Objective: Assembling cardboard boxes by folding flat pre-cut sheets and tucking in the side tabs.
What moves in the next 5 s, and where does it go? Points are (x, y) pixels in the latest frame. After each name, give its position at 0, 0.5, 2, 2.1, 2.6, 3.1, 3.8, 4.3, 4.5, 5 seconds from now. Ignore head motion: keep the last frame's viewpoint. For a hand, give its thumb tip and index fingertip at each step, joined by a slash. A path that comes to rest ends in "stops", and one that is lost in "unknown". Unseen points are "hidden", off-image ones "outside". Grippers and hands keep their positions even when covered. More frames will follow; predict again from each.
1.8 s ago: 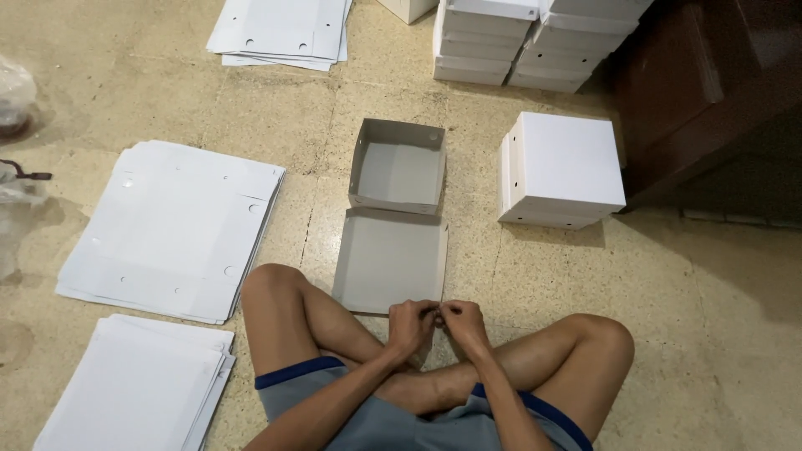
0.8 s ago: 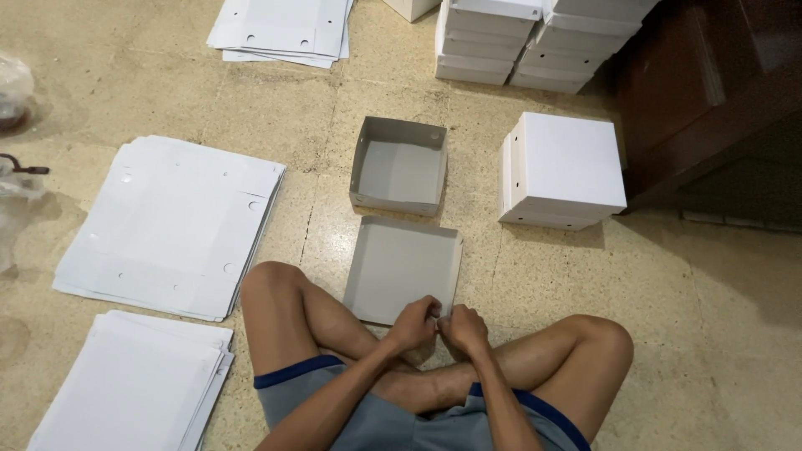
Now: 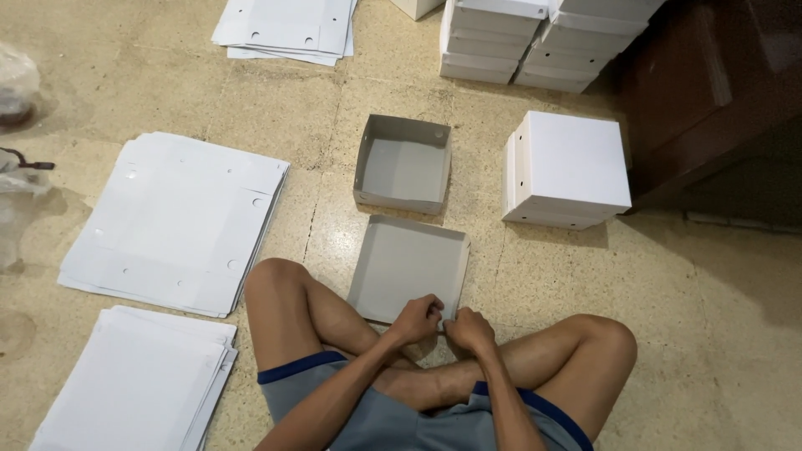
left hand: (434, 316)/(439, 309) (433, 313)/(437, 306) (462, 245)/(463, 247) (462, 244)/(463, 247) (464, 246)/(467, 246) (466, 247)/(466, 244) (462, 247)/(464, 247) (464, 250)/(469, 246) (462, 253)/(469, 247) (457, 268)/(462, 260)
right hand: (447, 323)/(459, 328) (450, 322)/(460, 329) (469, 254)/(468, 257) stops

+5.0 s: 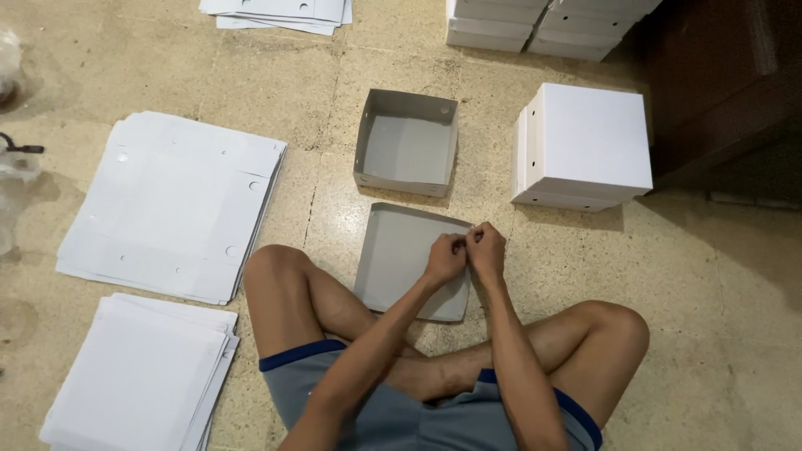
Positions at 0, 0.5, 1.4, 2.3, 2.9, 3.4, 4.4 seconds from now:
shallow grey cardboard box lid: (414, 262) (421, 272) (428, 270) (448, 287) (449, 288) (451, 292) (436, 280)
left hand: (463, 249)/(468, 241) (460, 291)/(461, 278) (370, 240)/(372, 234) (404, 240)/(407, 236) (404, 239)/(408, 237) (409, 241)/(413, 238) (472, 235)/(477, 232)
right hand: (472, 232)/(472, 236) (486, 265)/(490, 267) (478, 307)/(493, 319) (500, 245)/(499, 244) (493, 245)/(489, 244) (494, 251)/(490, 249) (494, 301)/(501, 297)

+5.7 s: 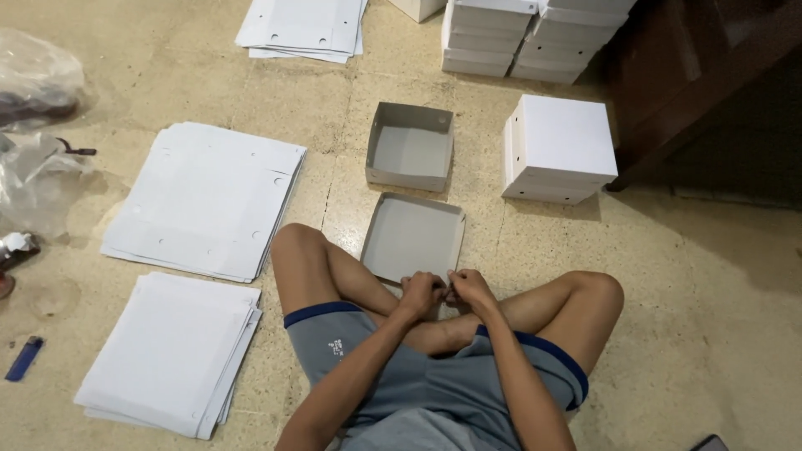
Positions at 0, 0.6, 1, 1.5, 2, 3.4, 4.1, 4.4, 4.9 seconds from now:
shallow grey cardboard box lid: (412, 242) (403, 237) (405, 233) stops
left hand: (440, 293)/(443, 291) (435, 279)/(436, 278) stops

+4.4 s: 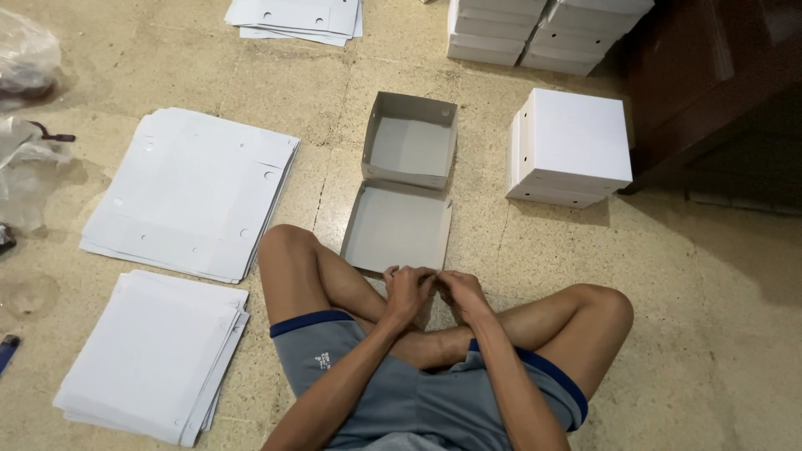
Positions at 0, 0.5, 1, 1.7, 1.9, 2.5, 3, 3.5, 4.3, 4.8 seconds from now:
shallow grey cardboard box lid: (397, 231) (397, 230) (395, 229) (398, 232) (398, 231) (407, 239) (411, 241) (410, 244) stops
left hand: (431, 279)/(436, 274) (431, 281)/(435, 276) (429, 276)/(429, 274) (431, 283)/(433, 280) (431, 283)/(434, 280) (433, 294)/(434, 270) (436, 288)/(438, 282) (466, 211)/(458, 202) (467, 220)/(468, 217) (462, 221)/(463, 218)
right hand: (434, 273)/(435, 277) (435, 276)/(434, 279) (433, 275)/(433, 280) (428, 280)/(436, 284) (436, 277)/(435, 285) (443, 286)/(448, 293) (445, 291)/(452, 297) (446, 293)/(450, 299) (464, 255)/(468, 264) (472, 223)/(468, 225)

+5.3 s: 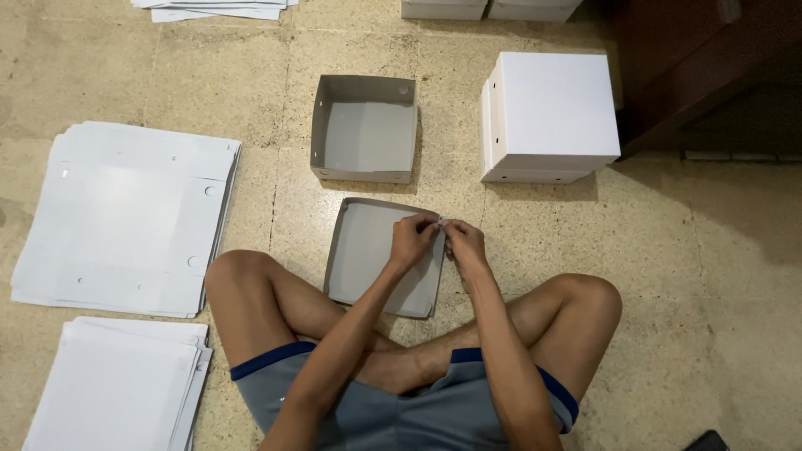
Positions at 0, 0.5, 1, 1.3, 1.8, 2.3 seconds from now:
left hand: (436, 227)/(440, 222) (436, 231)/(440, 222) (355, 219)/(344, 199) (350, 210)/(349, 195) (344, 209)/(355, 190) (346, 210)/(362, 200)
right hand: (445, 225)/(439, 226) (442, 222)/(438, 228) (444, 225)/(446, 227) (446, 218)/(450, 220) (448, 218)/(435, 207) (451, 215)/(438, 207)

